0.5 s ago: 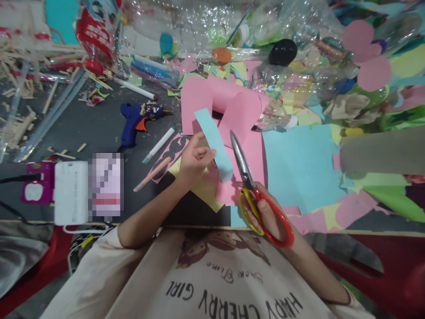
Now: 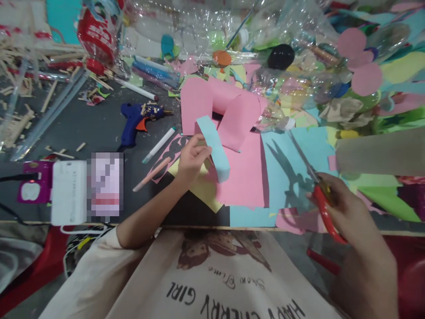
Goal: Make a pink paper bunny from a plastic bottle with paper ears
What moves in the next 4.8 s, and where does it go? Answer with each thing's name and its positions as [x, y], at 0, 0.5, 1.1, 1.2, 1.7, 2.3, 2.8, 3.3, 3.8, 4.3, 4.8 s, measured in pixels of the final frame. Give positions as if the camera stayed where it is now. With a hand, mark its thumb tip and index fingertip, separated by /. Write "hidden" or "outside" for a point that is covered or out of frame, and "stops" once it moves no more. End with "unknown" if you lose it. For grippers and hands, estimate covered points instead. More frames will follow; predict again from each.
scissors with red and yellow handles: [281, 182] [307, 176] stops
light blue paper strip: [215, 147] [214, 140] [222, 154] [220, 151] [231, 146] [219, 154] [238, 153] stops
left hand: [214, 149]/[209, 142] [219, 149]/[210, 129] [222, 151]/[215, 152] [219, 146]/[211, 151] [211, 141]/[202, 152] [208, 146]/[200, 133] [221, 156]/[217, 147] [222, 153]/[219, 149] [220, 149]/[218, 147] stops

